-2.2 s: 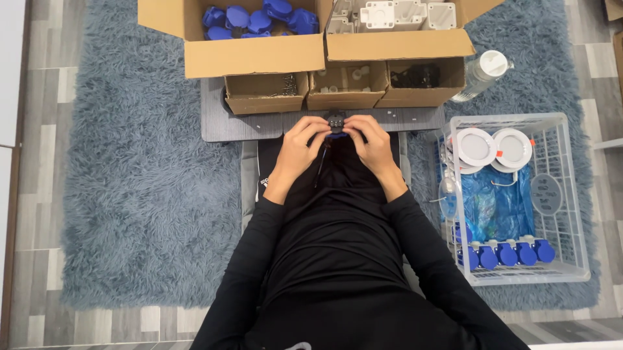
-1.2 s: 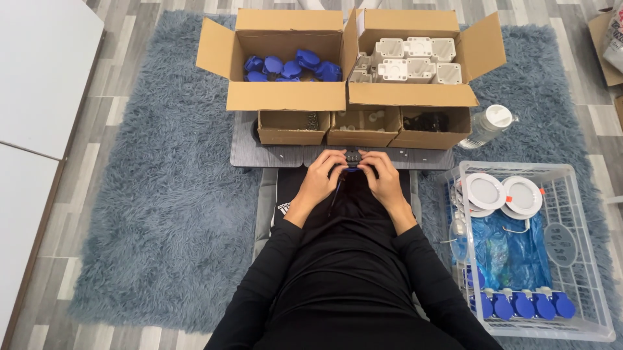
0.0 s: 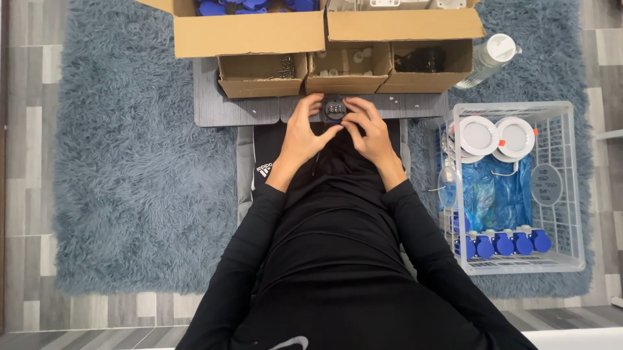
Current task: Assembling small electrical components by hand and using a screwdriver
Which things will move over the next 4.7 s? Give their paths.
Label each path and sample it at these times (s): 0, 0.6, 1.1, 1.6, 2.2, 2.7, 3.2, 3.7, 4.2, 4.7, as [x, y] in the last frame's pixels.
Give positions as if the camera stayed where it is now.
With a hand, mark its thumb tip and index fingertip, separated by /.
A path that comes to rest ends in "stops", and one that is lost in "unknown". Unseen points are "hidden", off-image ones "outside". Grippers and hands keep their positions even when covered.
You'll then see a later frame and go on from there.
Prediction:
blue socket cover with black insert: [335, 110] [333, 111] [335, 111] [335, 113] [324, 114] [293, 129] [302, 147] [312, 151] [327, 163] [329, 159]
white plastic socket housing: hidden hidden hidden hidden hidden [377, 140] [333, 166] [334, 167] [340, 166] [339, 162]
left hand: [340, 126]/[320, 98] [338, 125]/[319, 98] [340, 126]/[324, 93] [342, 127]/[330, 92] [330, 127]/[323, 97] [305, 148]/[290, 106] [307, 164]/[303, 113] [322, 182]/[313, 131] [331, 185]/[331, 150] [332, 183]/[328, 145]
right hand: [342, 119]/[344, 119] [342, 121]/[342, 122] [360, 85]/[362, 92] [387, 21]/[387, 14] [411, 31]/[415, 16] [410, 115]/[372, 120] [340, 169]/[330, 146] [327, 188]/[331, 145] [325, 185]/[330, 146] [327, 176]/[330, 139]

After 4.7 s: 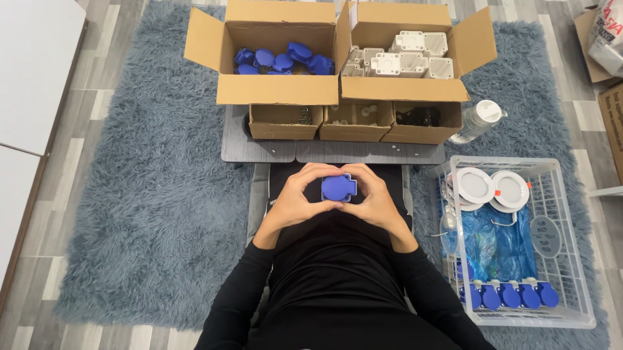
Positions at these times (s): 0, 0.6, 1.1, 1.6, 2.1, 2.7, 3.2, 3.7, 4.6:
blue socket cover with black insert: [338, 188] [326, 183] [310, 175] [309, 177] stops
white plastic socket housing: [347, 191] [334, 175] [316, 163] [320, 169] stops
small white plastic plug: hidden hidden hidden hidden hidden hidden hidden [334, 164] [331, 178]
left hand: [340, 207]/[339, 174] [330, 181]/[328, 155] [324, 172]/[316, 154] [319, 168]/[319, 158] stops
right hand: [334, 205]/[339, 172] [325, 196]/[328, 166] [342, 126]/[349, 119] [327, 103]/[342, 113] [335, 109]/[343, 107] [340, 120]/[341, 116] [345, 120]/[342, 111] [335, 172]/[341, 165] [332, 187]/[333, 177]

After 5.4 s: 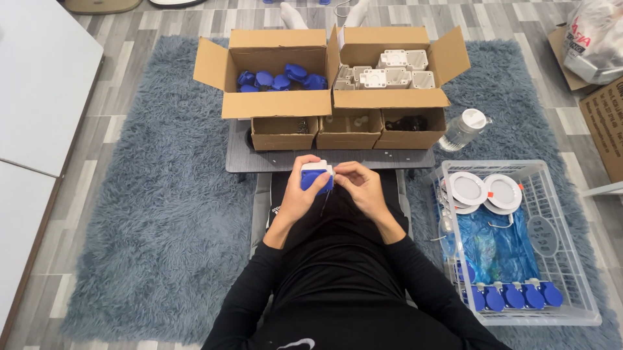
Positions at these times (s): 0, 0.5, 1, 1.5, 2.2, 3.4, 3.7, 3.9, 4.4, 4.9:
blue socket cover with black insert: [315, 181] [325, 186] [327, 193] [309, 167] [332, 154] stops
white plastic socket housing: [317, 168] [326, 174] [329, 181] [318, 158] [328, 161] stops
orange-handled screwdriver: [325, 199] [328, 194] [330, 190] [332, 185] [333, 186] [316, 212] [319, 211] [321, 212] [338, 198] [340, 120]
left hand: [331, 175]/[320, 161] [343, 187]/[328, 167] [344, 200]/[334, 174] [332, 179]/[313, 148] [345, 170]/[330, 145] [335, 168]/[322, 142] [335, 167]/[320, 144] [335, 167]/[320, 145] [335, 171]/[322, 140] [336, 169]/[325, 141]
right hand: [334, 177]/[334, 169] [340, 166]/[334, 183] [335, 166]/[339, 192] [326, 210]/[320, 206] [321, 207]/[314, 203] [322, 219]/[315, 210] [327, 220]/[320, 211] [329, 222]/[321, 209] [354, 204]/[351, 193] [364, 118]/[377, 101]

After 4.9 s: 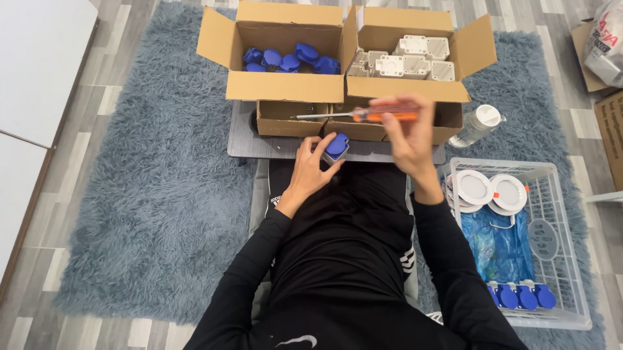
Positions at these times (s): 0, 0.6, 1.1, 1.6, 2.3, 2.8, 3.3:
orange-handled screwdriver: [356, 115] [332, 113] [336, 112] [356, 103] [362, 100] [365, 100] [369, 100]
left hand: [342, 163]/[333, 134] [351, 169]/[337, 135] [322, 125]/[309, 105] [311, 118]/[303, 105] [304, 113]/[302, 108] stops
right hand: [380, 114]/[396, 97] [336, 114]/[343, 103] [342, 112]/[348, 102] [381, 94]/[390, 85] [393, 91]/[402, 83] [398, 90]/[407, 84] [403, 90]/[412, 81]

